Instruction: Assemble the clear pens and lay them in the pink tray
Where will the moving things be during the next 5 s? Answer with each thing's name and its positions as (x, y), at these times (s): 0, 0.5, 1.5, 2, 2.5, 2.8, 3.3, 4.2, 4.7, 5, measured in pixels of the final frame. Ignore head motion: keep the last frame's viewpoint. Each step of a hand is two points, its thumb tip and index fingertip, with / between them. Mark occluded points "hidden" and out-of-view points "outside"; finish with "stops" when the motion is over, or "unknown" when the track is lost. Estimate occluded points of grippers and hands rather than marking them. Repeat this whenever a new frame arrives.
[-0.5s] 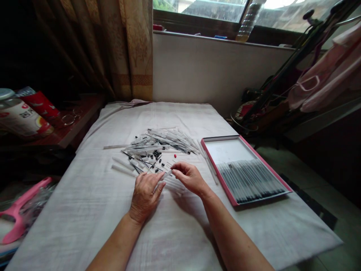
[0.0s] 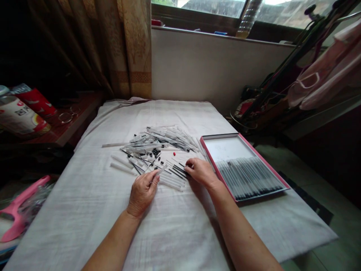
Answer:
clear pen barrel: (157, 172) (154, 174) (151, 172) (140, 168) (149, 169) (150, 169) (158, 169) (159, 170) stops
black ink refill: (185, 168) (184, 156) (166, 159) hidden hidden hidden hidden hidden hidden hidden
black pen end plug: hidden hidden hidden hidden hidden (192, 150) (171, 170) stops
left hand: (158, 177)/(159, 171) (158, 178)/(159, 171) (152, 175)/(154, 168) (141, 172)/(143, 165) (149, 173)/(154, 166) (148, 175)/(157, 166) (152, 176)/(159, 168) (154, 177)/(162, 170) stops
right hand: (186, 167)/(186, 166) (182, 159)/(181, 150) (160, 164)/(158, 163) (190, 152)/(186, 150) (189, 150)/(189, 149) (191, 152)/(189, 151) (172, 174)/(170, 170) (171, 174)/(168, 173) (172, 171)/(172, 181) (172, 176)/(170, 172)

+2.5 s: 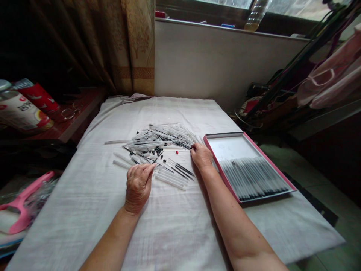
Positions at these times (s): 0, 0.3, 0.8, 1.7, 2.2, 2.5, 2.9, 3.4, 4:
clear pen barrel: (151, 167) (152, 167) (160, 168) (161, 169) stops
black pen end plug: hidden (195, 149) (174, 169) (172, 170) (173, 171) stops
left hand: (152, 171)/(157, 164) (151, 173)/(159, 164) (154, 174)/(162, 166) (156, 175)/(164, 168) stops
right hand: (192, 149)/(191, 147) (194, 151)/(192, 149) (175, 173)/(173, 168) (174, 173)/(171, 172) (174, 170)/(175, 180) (174, 175)/(172, 171) (174, 171)/(175, 179) (173, 175)/(171, 175) (174, 174)/(172, 176)

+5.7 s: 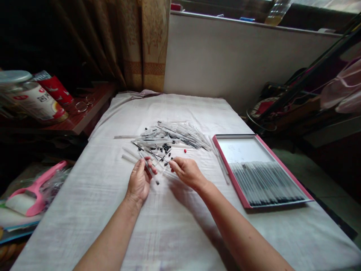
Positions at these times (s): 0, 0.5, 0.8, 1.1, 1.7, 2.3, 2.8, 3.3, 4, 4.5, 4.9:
clear pen barrel: (149, 170) (152, 172) (155, 171) (168, 174) (171, 176) (172, 177) (174, 181) (175, 177) hidden hidden hidden
clear pen cap: hidden hidden (167, 153) (182, 166) (182, 169) (181, 173) (181, 179) (181, 174) hidden hidden hidden
left hand: (147, 157)/(149, 158) (155, 161)/(158, 161) (160, 164)/(163, 162) (173, 177)/(175, 170) (175, 181)/(178, 174) (175, 182)/(179, 177) (176, 184)/(182, 184) (175, 181)/(180, 179) (176, 180)/(176, 178) (175, 179)/(175, 177) (164, 167)/(165, 170)
right hand: (168, 163)/(170, 171) (163, 153)/(158, 150) (170, 153)/(166, 148) (184, 164)/(182, 162) (185, 167)/(184, 165) (184, 173)/(181, 170) (183, 178)/(179, 178) (184, 172)/(182, 174) unknown

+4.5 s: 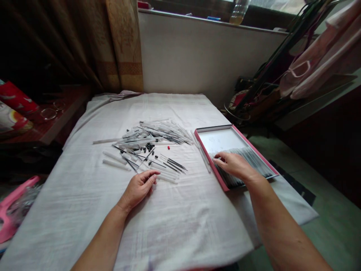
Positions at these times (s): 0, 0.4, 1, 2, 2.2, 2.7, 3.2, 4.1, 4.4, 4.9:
clear pen barrel: hidden (162, 174) (162, 174) (162, 174) (162, 174) (160, 175) (152, 167) (160, 167) stops
black ink refill: hidden hidden hidden hidden hidden hidden hidden (129, 175) (136, 189) (136, 165)
left hand: (159, 176)/(159, 174) (145, 166)/(149, 169) (146, 167)/(149, 169) (146, 168)/(149, 169) (145, 166)/(148, 167) (145, 167)/(148, 167) (147, 169)/(152, 167) (130, 161)/(134, 162) (144, 169)/(145, 168) (137, 164)/(138, 165)
right hand: (214, 158)/(214, 158) (181, 153)/(180, 155) (175, 139)/(178, 138) (181, 152)/(177, 144) (174, 165)/(171, 164) (172, 176)/(173, 175) (161, 178)/(163, 185) (175, 175)/(171, 174) (176, 169)/(172, 168) (175, 170)/(170, 169)

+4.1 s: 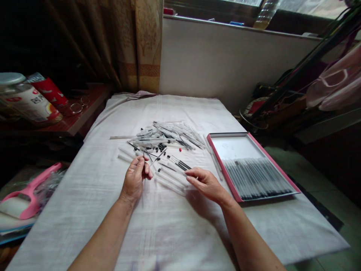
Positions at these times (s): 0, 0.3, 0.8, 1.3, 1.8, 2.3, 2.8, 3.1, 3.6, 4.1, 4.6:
clear pen barrel: (175, 168) (176, 167) (175, 168) (173, 170) (172, 161) (153, 165) (160, 162) (165, 165) (168, 170) (170, 172) (172, 173)
black ink refill: (143, 172) (149, 186) (150, 163) (154, 165) hidden hidden hidden hidden hidden hidden hidden
black pen end plug: hidden hidden hidden hidden (169, 156) (169, 156) (169, 154) (176, 160) (179, 163) (179, 169) (182, 170)
left hand: (146, 158)/(148, 160) (158, 168)/(158, 166) (152, 162)/(152, 163) (160, 166)/(163, 166) (168, 174)/(168, 163) (157, 165)/(159, 165) (159, 168)/(161, 164) (163, 172)/(166, 167) (165, 175)/(169, 170) (167, 177)/(171, 174) (168, 178)/(172, 174)
right hand: (187, 178)/(182, 176) (188, 171)/(184, 169) (187, 173)/(182, 171) (183, 175)/(179, 173) (176, 174)/(173, 172) (172, 156)/(169, 156) (171, 156)/(169, 156) (176, 163)/(174, 161) (181, 165)/(176, 163) (180, 170)/(177, 172) (182, 171)/(181, 171)

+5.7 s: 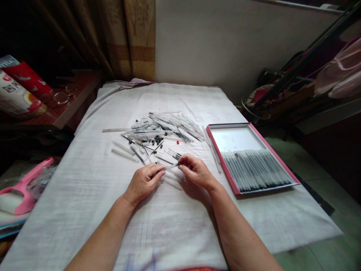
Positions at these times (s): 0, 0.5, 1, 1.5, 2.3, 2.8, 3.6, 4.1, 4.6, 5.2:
clear pen barrel: (168, 169) (168, 168) (170, 164) (156, 159) (129, 163) (133, 165) (165, 169) (167, 170) (168, 173) (169, 175)
clear pen cap: hidden hidden hidden hidden hidden hidden (179, 160) (179, 162) (176, 169) (176, 173)
left hand: (164, 172)/(168, 168) (163, 172)/(168, 169) (160, 168)/(162, 174) (149, 159)/(149, 156) (128, 149)/(132, 152) (134, 150)/(140, 150) (169, 174)/(171, 166) (170, 175)/(172, 167) (168, 177)/(175, 173) (168, 179)/(175, 176)
right hand: (180, 167)/(178, 165) (179, 166)/(178, 166) (185, 158)/(183, 158) (175, 162)/(175, 162) (150, 146)/(148, 146) (149, 143)/(148, 142) (181, 159)/(181, 156) (181, 161)/(180, 158) (177, 171)/(175, 167) (177, 172)/(174, 174)

